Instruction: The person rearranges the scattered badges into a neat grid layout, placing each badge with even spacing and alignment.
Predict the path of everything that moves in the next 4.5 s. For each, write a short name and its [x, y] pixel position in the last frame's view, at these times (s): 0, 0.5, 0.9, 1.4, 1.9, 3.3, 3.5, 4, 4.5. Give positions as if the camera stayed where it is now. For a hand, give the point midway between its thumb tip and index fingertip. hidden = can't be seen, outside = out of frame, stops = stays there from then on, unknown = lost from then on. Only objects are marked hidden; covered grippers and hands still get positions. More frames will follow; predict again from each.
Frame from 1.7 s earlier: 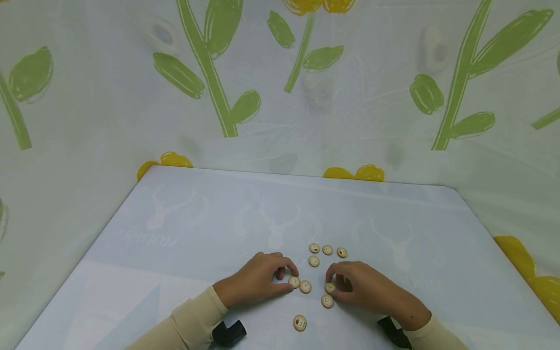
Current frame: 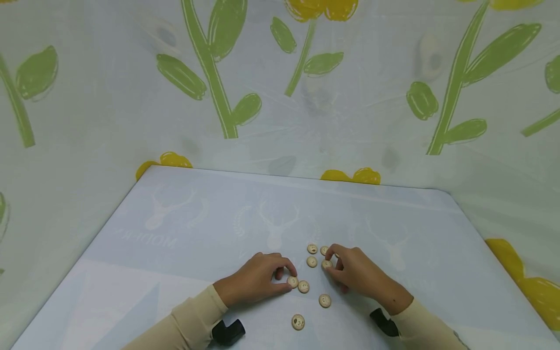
right hand: [323, 269] [323, 268] [322, 267] [321, 268] [323, 269] [321, 300] [321, 303] stops

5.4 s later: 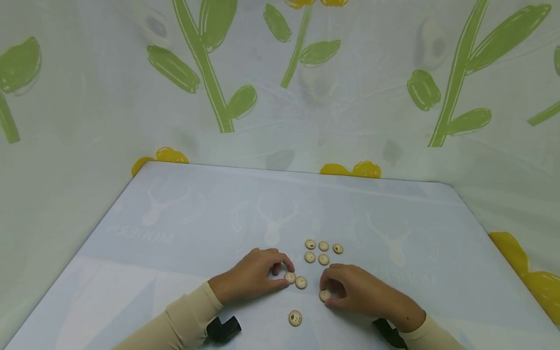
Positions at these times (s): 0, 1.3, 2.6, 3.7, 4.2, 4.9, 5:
round wooden badge: [325, 296] [330, 268] [335, 260] [338, 259] stops
right hand: [322, 299] [327, 273] [332, 264] [335, 262] [337, 264] stops

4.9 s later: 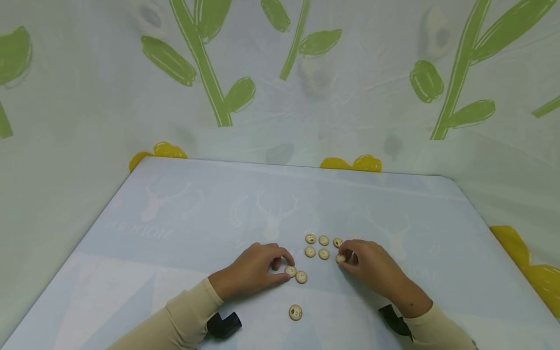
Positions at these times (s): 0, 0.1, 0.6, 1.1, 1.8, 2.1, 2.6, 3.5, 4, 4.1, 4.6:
right hand: [339, 262] [338, 262] [338, 262] [338, 263] [334, 261] [330, 265] [322, 273] [317, 284] [312, 286] [311, 287] [306, 286]

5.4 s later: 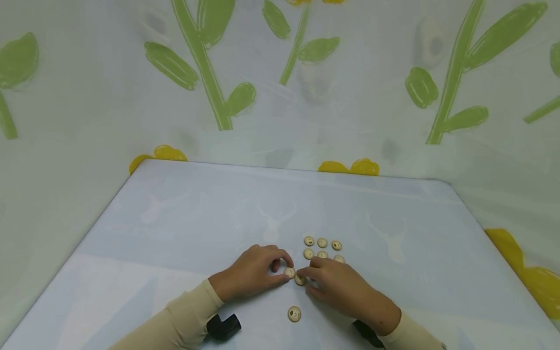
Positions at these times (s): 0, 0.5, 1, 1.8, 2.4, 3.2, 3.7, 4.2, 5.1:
round wooden badge: [299, 279] [301, 282] [303, 286] [305, 287] [307, 289] [313, 283] [319, 278] [322, 275] [326, 274]
right hand: [301, 286] [300, 289] [301, 291] [303, 290] [305, 291] [313, 283] [318, 280] [321, 278] [325, 277]

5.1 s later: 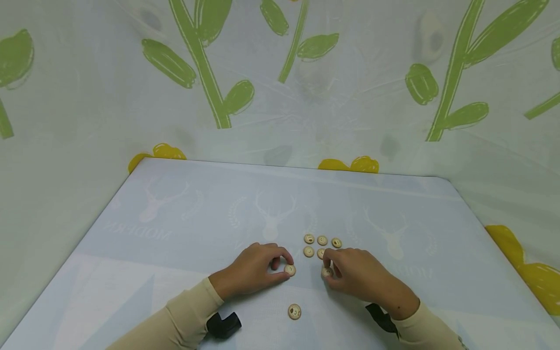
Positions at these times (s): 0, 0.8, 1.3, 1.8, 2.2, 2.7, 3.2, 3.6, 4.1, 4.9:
round wooden badge: [326, 272] [325, 274] [329, 270] [333, 267] [335, 266] [338, 269] stops
right hand: [325, 275] [325, 277] [328, 274] [332, 270] [334, 270] stops

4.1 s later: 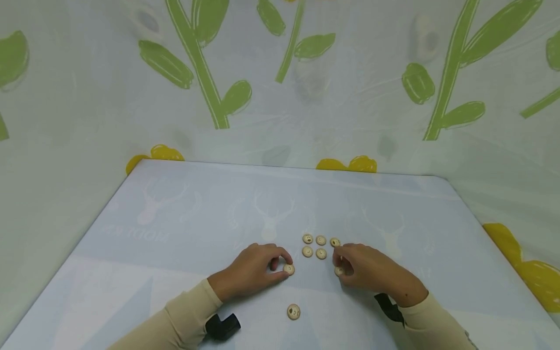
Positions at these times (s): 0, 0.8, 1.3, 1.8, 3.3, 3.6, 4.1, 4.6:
right hand: [337, 274] [334, 273] [325, 278] [317, 285] [309, 290] [308, 292] [299, 303] [291, 313]

